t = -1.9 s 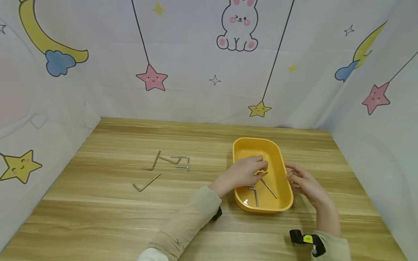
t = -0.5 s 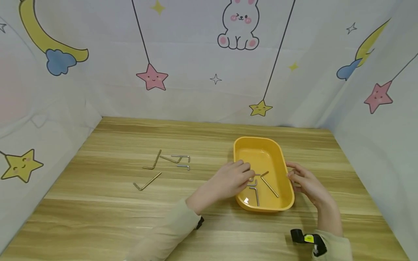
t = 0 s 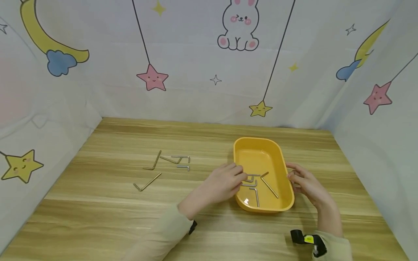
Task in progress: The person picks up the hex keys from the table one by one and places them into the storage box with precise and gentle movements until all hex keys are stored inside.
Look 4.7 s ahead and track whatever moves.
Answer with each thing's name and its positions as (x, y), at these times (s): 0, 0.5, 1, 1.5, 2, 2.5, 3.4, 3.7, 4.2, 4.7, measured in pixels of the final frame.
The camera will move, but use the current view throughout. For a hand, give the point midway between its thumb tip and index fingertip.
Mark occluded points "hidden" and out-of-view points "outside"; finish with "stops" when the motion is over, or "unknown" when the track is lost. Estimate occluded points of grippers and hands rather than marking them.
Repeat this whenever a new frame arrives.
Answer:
left hand: (240, 179) (231, 177) (222, 176) (210, 178) (190, 176) (178, 177) (163, 175) (160, 175) (155, 178) (156, 178)

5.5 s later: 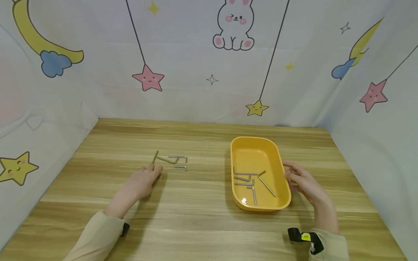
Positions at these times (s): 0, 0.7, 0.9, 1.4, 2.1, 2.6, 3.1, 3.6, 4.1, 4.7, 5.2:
left hand: (154, 175) (155, 177) (157, 177) (158, 176) (167, 174) (175, 171) (184, 171) (198, 168) (212, 164) (231, 162) (247, 171)

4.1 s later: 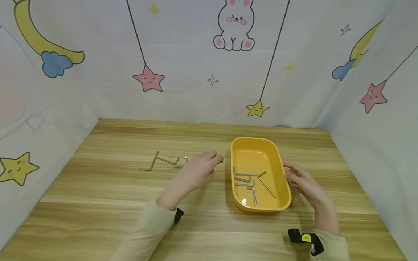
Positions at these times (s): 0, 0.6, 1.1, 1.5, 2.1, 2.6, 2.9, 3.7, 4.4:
long bronze hex key: hidden hidden hidden hidden hidden (260, 193) (252, 201) stops
left hand: (213, 165) (231, 163) (247, 171) (255, 178) (256, 188) (255, 192) (257, 191) (249, 185) (230, 179)

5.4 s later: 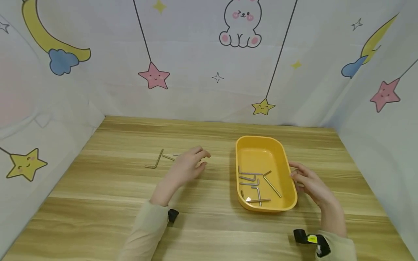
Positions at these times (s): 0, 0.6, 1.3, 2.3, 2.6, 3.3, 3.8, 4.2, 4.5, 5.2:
small silver hex key: (187, 166) (187, 166) (187, 166) (190, 167) (190, 167) (191, 167) (193, 166) (198, 165) (204, 163) (218, 162)
left hand: (205, 160) (196, 159) (188, 162) (187, 164) (186, 165) (187, 165) (190, 164) (195, 163) (200, 161) (214, 160)

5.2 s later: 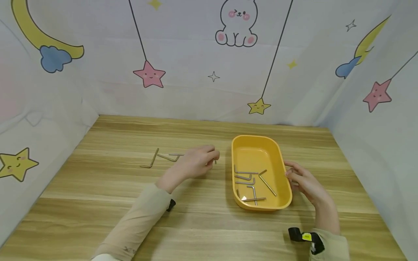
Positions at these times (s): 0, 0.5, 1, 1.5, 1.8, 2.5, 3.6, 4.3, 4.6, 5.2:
small silver hex key: (214, 161) (221, 161) (231, 163) (237, 168) (241, 170) (250, 173) hidden (268, 198) stops
left hand: (210, 159) (216, 159) (225, 161) (232, 165) (235, 167) (246, 171) (262, 187) (262, 186) (257, 184) (248, 180)

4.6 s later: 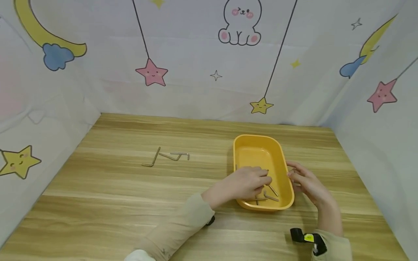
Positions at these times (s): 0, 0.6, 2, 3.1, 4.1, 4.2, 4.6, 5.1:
left hand: (259, 183) (250, 179) (223, 162) (200, 150) (179, 149) (178, 150) (176, 152) (172, 157)

